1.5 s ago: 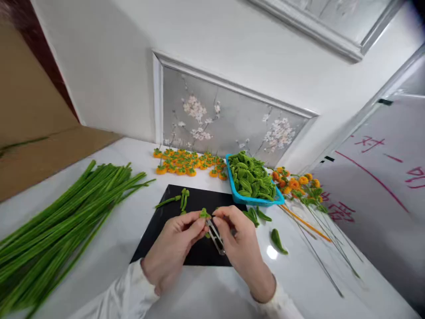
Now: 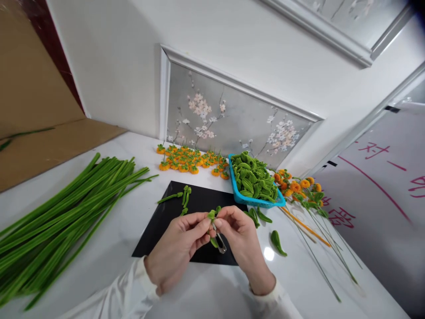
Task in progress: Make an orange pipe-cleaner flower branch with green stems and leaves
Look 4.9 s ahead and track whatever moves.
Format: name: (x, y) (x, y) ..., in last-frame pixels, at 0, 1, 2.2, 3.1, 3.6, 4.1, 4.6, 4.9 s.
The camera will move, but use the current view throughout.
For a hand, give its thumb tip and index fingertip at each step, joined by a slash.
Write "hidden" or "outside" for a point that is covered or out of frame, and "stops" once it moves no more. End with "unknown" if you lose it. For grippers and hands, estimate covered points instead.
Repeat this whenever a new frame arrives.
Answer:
small green pipe-cleaner sprig: (212, 220) (215, 219) (215, 222) (204, 211) (209, 210) (207, 220) (208, 222) (204, 229)
left hand: (217, 221)/(220, 228) (219, 222)/(222, 221) (214, 224)/(216, 219) (210, 211)/(209, 204) (206, 209)/(207, 195) (207, 213)/(209, 214) (208, 215)/(213, 211) (211, 216)/(209, 205)
right hand: (215, 219)/(218, 221) (222, 219)/(221, 210) (223, 219)/(218, 221) (203, 228)/(206, 224) (215, 219)/(213, 223) (209, 233)/(207, 244) (214, 232)/(210, 243) (206, 242)/(199, 256)

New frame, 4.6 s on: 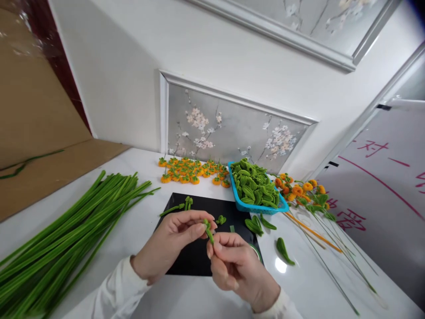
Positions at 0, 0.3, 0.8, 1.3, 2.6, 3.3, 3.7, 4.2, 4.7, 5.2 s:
small green pipe-cleaner sprig: (209, 232) (205, 239) (205, 232) (208, 220) (200, 235) (214, 206) (201, 206) (193, 209) stops
small green pipe-cleaner sprig: (184, 230) (184, 230) (184, 230) (184, 230) (184, 230) (184, 230) (184, 230) (184, 230) (187, 224) (202, 205)
small green pipe-cleaner sprig: (173, 209) (173, 209) (173, 209) (173, 209) (173, 209) (173, 209) (172, 211) (176, 207) (181, 205) (174, 211)
left hand: (208, 225)/(213, 220) (211, 226)/(209, 215) (208, 223)/(211, 233) (214, 228)/(217, 229) (205, 220)/(210, 228) (206, 232)/(210, 229) (169, 210)/(170, 207) (171, 203)/(176, 203) (171, 216)/(186, 216) (164, 206)/(179, 204)
right hand: (215, 242)/(212, 253) (207, 253)/(201, 267) (209, 242)/(206, 254) (209, 228)/(208, 252) (198, 245)/(199, 259) (209, 214)/(210, 213) (198, 211)/(198, 224) (191, 211)/(192, 225) (187, 240)/(182, 236) (205, 211)/(204, 211)

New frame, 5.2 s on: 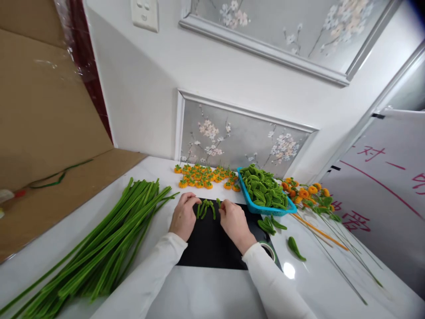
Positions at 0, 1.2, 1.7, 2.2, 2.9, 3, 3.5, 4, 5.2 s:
long green pipe cleaner: hidden hidden hidden (204, 230) (215, 234) (213, 243) (219, 273) (221, 220) (215, 271)
left hand: (190, 205)/(203, 203) (146, 209)/(148, 215) unknown
right hand: (224, 210)/(222, 211) (229, 253)/(214, 251) (228, 255)/(213, 253) (236, 243)/(231, 224) (247, 223)/(236, 225) (248, 219)/(242, 222) (240, 229)/(236, 222) (265, 215)/(259, 212) (240, 227)/(235, 221)

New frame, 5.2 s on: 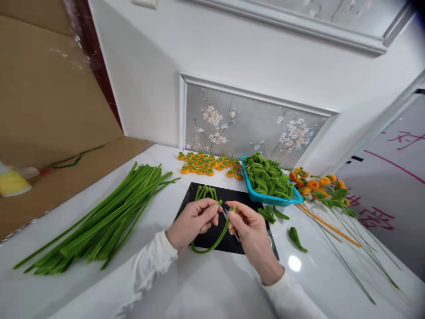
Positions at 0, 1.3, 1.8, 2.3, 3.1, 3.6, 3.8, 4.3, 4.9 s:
silver thread snips: (230, 223) (230, 223) (230, 223) (230, 223) (230, 223) (230, 223) (230, 222) (231, 219) (240, 198)
long green pipe cleaner: (198, 251) (196, 239) (195, 240) (196, 238) (221, 213) (202, 186) (202, 179) (197, 189) (219, 187)
right hand: (229, 212)/(226, 206) (233, 212)/(229, 215) (231, 214)/(227, 216) (235, 211)/(229, 214) (247, 196)/(246, 199) (238, 206)/(242, 206) (224, 214)/(227, 214) (230, 224)/(230, 221) (244, 201)/(237, 201)

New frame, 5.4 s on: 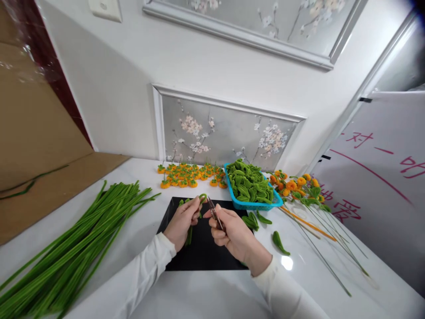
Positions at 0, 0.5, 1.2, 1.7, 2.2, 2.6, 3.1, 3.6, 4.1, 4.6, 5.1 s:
silver thread snips: (215, 214) (222, 213) (227, 216) (225, 215) (223, 216) (222, 216) (220, 218) (217, 219) (220, 220) (221, 218) (214, 221)
long green pipe cleaner: (201, 200) (211, 206) (216, 211) (218, 212) (217, 213) (216, 214) (214, 215) (211, 217) (210, 213) (213, 215) (206, 214)
left hand: (202, 197)/(207, 206) (213, 204)/(212, 218) (214, 220)/(220, 219) (212, 221)/(225, 213) (211, 222)/(223, 213) (211, 222)/(223, 213) (209, 219)/(220, 210) (207, 220)/(219, 214) (201, 216)/(213, 208) (204, 220)/(217, 214) (197, 212)/(211, 206)
right hand: (214, 204)/(208, 216) (223, 202)/(215, 215) (226, 201)/(220, 219) (224, 205)/(222, 223) (225, 207)/(223, 228) (224, 207)/(222, 227) (222, 209)/(221, 228) (219, 209)/(219, 229) (221, 207)/(213, 229) (224, 206)/(218, 229) (216, 211)/(214, 234)

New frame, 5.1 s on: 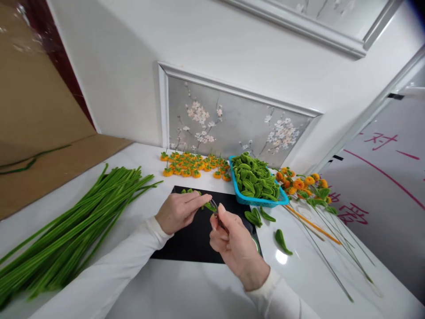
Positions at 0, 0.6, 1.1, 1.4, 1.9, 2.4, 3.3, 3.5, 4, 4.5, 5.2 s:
silver thread snips: (218, 214) (225, 202) (237, 205) (235, 213) (241, 221) hidden hidden hidden hidden hidden hidden
long green pipe cleaner: (209, 206) (183, 203) (199, 221) (202, 226) (206, 222) (207, 230) (208, 245) (205, 240) (201, 244) (223, 220) (222, 220)
green pipe-cleaner half: hidden hidden (193, 223) (196, 227) (200, 223) (196, 215) (205, 259) stops
left hand: (199, 203)/(214, 198) (191, 183)/(199, 184) (204, 201)/(205, 199) (211, 208)/(210, 204) (218, 208)/(217, 204) (212, 199)/(213, 200) (228, 217)/(229, 231) (226, 216)/(231, 227) (227, 218)/(226, 231) (222, 224)/(226, 227) (222, 227)/(223, 230)
right hand: (221, 204)/(216, 227) (227, 203)/(223, 202) (238, 209)/(238, 202) (238, 218)/(237, 215) (235, 204)/(234, 194) (222, 208)/(219, 213) (228, 209)/(225, 205) (238, 201)/(235, 205) (224, 212)/(221, 213) (247, 195)/(245, 203) (242, 198)/(230, 198)

